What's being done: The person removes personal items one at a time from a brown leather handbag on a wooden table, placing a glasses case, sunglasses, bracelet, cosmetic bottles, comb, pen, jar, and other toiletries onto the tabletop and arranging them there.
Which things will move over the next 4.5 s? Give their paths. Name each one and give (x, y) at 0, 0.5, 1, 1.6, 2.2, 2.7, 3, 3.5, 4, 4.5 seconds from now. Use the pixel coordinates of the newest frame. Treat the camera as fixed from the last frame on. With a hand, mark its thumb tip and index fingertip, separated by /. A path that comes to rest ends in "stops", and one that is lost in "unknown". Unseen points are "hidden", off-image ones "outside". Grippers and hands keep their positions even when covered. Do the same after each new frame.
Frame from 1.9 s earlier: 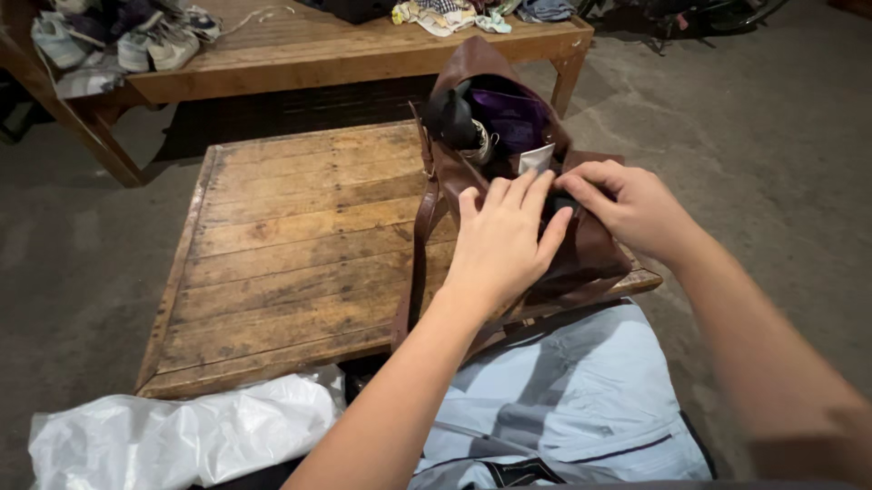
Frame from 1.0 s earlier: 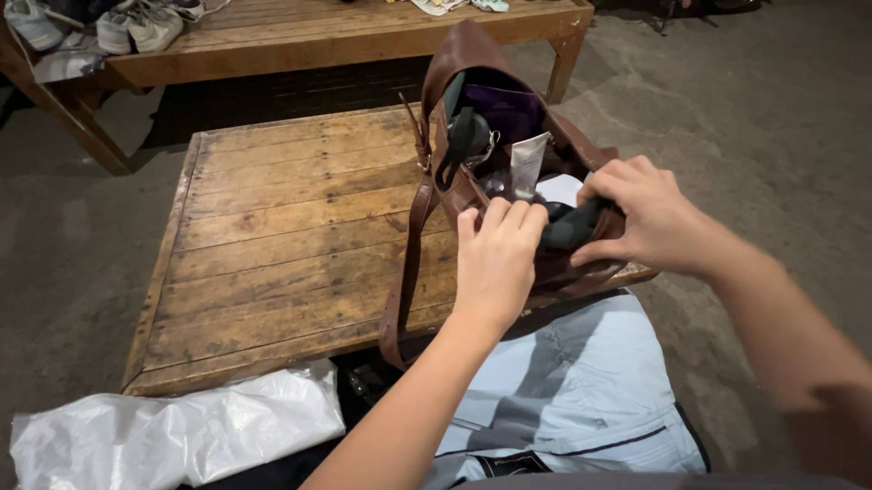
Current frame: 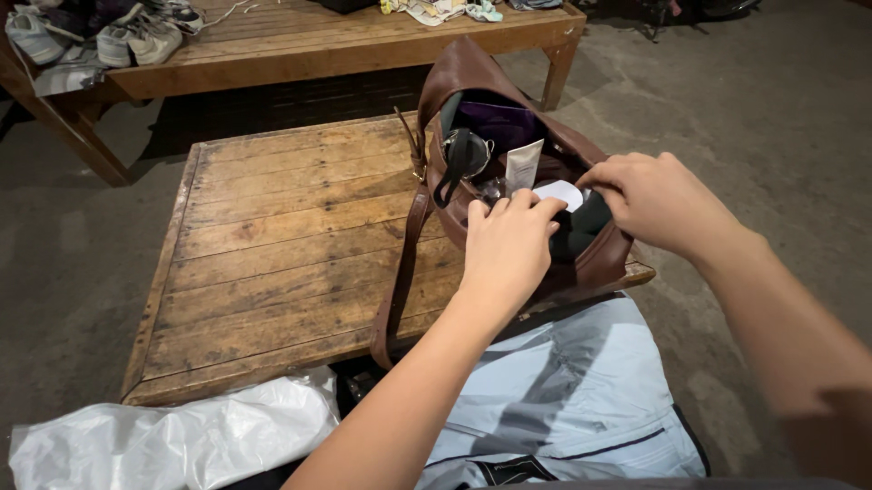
black glasses case: (553, 216) (553, 216) (553, 208) (539, 215) (538, 211) (538, 212) (541, 211) (549, 199) (538, 175) (468, 227)
left hand: (553, 227)/(558, 208) (532, 222)/(520, 216) (528, 214)/(524, 195) (497, 224)/(500, 221) (494, 225)/(498, 221) (496, 233)/(490, 181) (495, 225)/(501, 168) (499, 216)/(519, 180) (543, 220)/(498, 170) (413, 220)/(458, 190)
right hand: (606, 191)/(586, 185) (570, 213)/(567, 209) (550, 227)/(538, 199) (550, 235)/(541, 205) (546, 233)/(545, 196) (542, 230)/(542, 195) (549, 225)/(547, 198) (552, 208)/(551, 181) (548, 168)/(544, 127) (487, 256)/(456, 229)

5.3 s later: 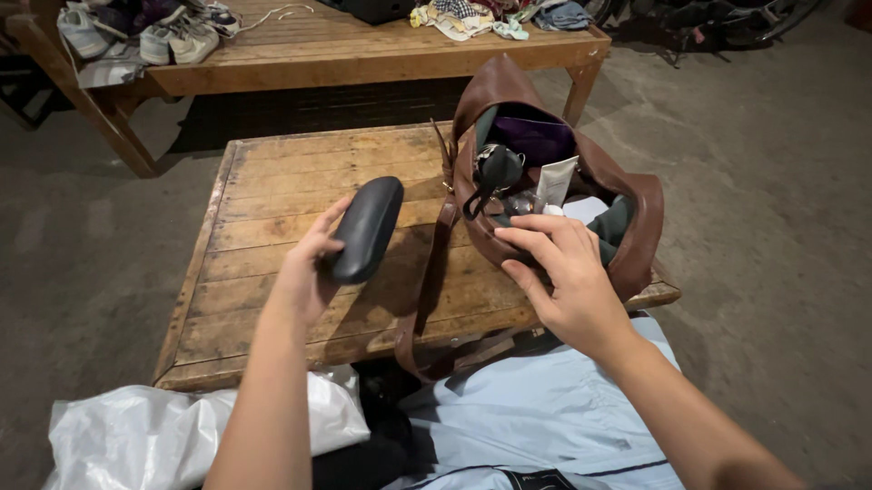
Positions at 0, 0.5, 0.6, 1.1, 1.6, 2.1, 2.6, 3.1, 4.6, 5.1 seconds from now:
black glasses case: (367, 229) (408, 199) (410, 194) stops
glasses in clear plastic wrap: (519, 204) (519, 204) (519, 204) (519, 204) (519, 204) (521, 208) (521, 213) (528, 214) (548, 214) (523, 243)
left hand: (337, 246)/(349, 199) (401, 205)/(393, 188) (406, 201)/(391, 184) (412, 198)/(394, 190) (398, 237)/(383, 214) (424, 297)/(412, 267) (430, 296)/(424, 270) (453, 282)/(449, 258) (532, 207)/(530, 207) (476, 222)/(498, 237)
right hand: (507, 268)/(504, 234) (511, 270)/(508, 238) (511, 271)/(507, 239) (518, 269)/(513, 238) (548, 216)/(553, 188) (513, 232)/(526, 185) (517, 229)/(528, 195) (529, 225)/(533, 200) (543, 227)/(543, 204) (547, 241)/(541, 226)

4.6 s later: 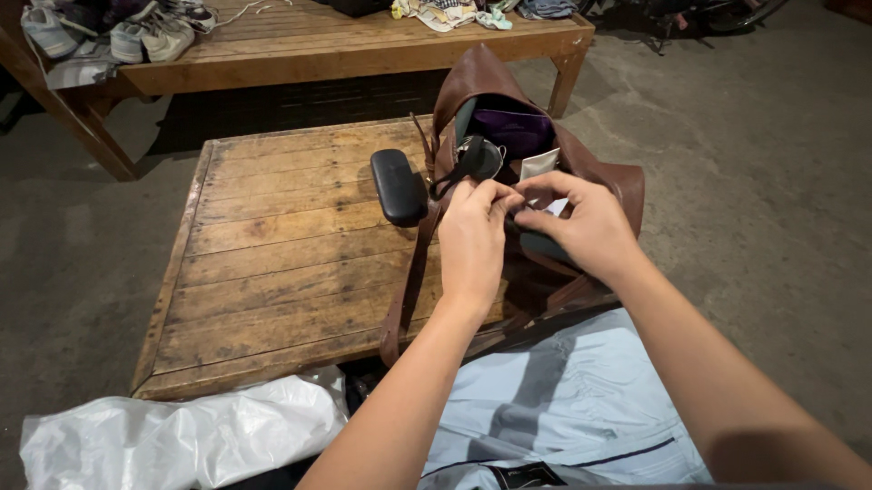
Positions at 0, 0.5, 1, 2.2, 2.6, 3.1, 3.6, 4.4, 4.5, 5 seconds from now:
glasses in clear plastic wrap: (523, 207) (494, 235) (429, 275) (353, 189) stops
left hand: (512, 200)/(510, 200) (456, 217)/(480, 232) (409, 278)/(424, 253) (347, 200)/(335, 192) (366, 199)/(340, 184) (400, 219)/(396, 180) (411, 174)/(405, 161) (508, 274)/(519, 244) (506, 278)/(518, 253) (502, 290)/(515, 270)
right hand: (525, 220)/(525, 197) (526, 235)/(519, 219) (441, 351)/(412, 339) (475, 294)/(454, 280) (477, 294)/(458, 279) (490, 290)/(470, 272) (550, 225)/(544, 216) (558, 243)/(543, 243) (559, 247)/(547, 246) (528, 251)/(540, 229)

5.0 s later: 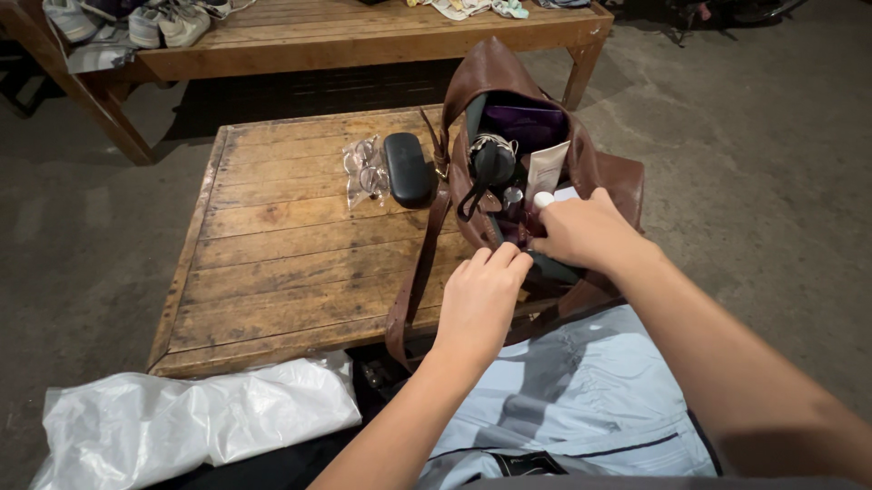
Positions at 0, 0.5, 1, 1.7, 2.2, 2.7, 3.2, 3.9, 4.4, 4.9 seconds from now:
white bead bracelet with brown strap: hidden hidden hidden (544, 234) (546, 200) (474, 230) (392, 266) (324, 273) (342, 263) (321, 271)
left hand: (510, 285)/(523, 265) (507, 287)/(522, 267) (504, 287)/(520, 268) (499, 281)/(515, 259) (551, 233)/(513, 179) (455, 222)/(463, 207) (376, 262)/(391, 246) (329, 233)/(337, 244) (354, 265)/(337, 245) (313, 254)/(328, 240)
right hand: (537, 245)/(550, 223) (524, 254)/(556, 248) (525, 248)/(539, 242) (541, 213)/(547, 210) (563, 164)/(549, 159) (506, 175)/(486, 176) (431, 215)/(412, 221) (434, 253)/(416, 245) (472, 245)/(448, 237) (477, 259)/(453, 252)

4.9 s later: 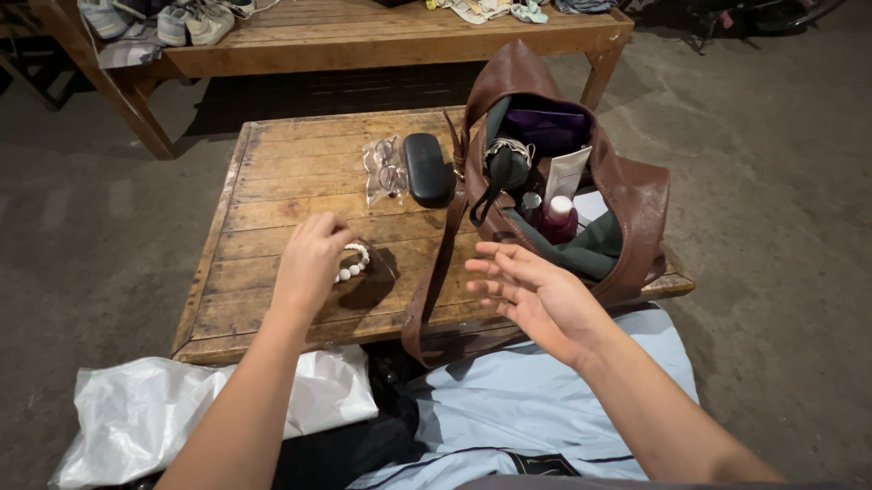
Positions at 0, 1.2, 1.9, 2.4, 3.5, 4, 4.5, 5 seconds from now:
white bead bracelet with brown strap: (350, 263) (368, 254) (349, 263) stops
left hand: (341, 246)/(356, 233) (365, 255)/(366, 233) (358, 274)/(345, 248) (545, 254)/(560, 228) (509, 272)/(528, 256) stops
right hand: (506, 255)/(481, 248) (517, 282)/(491, 275) (551, 248)/(523, 256) (567, 226)/(562, 218) (538, 254)/(569, 250) (545, 251)/(555, 258) (534, 253)/(554, 255) (540, 248)/(552, 260)

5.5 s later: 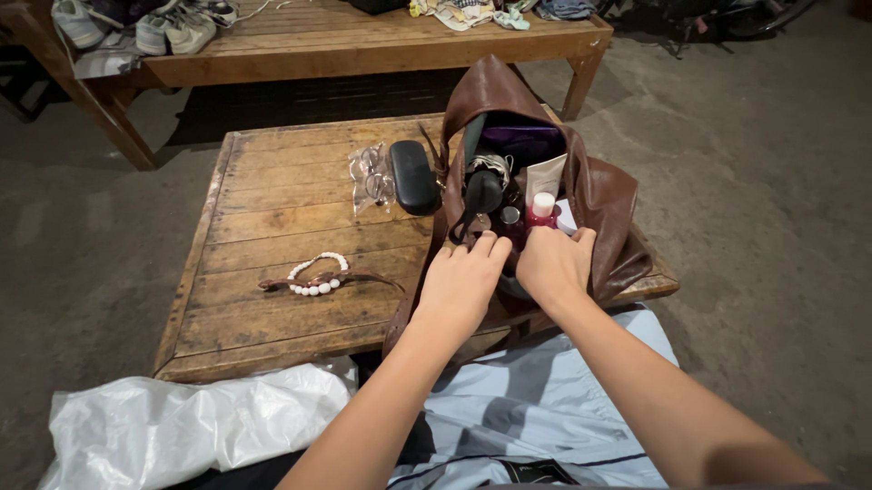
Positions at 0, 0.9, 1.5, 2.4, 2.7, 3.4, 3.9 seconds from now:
small jar with pink lid: hidden (521, 244) (520, 240) (380, 222) (285, 239) (296, 246) (303, 258)
red bottle with white cap: (542, 211) (542, 211) (542, 211) (542, 211) (542, 211) (545, 223) (547, 229)
left hand: (478, 281)/(498, 247) (477, 268)/(492, 253) (483, 275)/(492, 248) (403, 242)/(378, 209) (310, 244)/(277, 230) (316, 252)/(286, 243) (326, 252)/(285, 229)
right hand: (534, 255)/(535, 264) (518, 256)/(544, 241) (519, 250)/(541, 230) (433, 266)/(432, 208) (449, 248)/(441, 209) (499, 238)/(490, 212) (523, 240)/(530, 221)

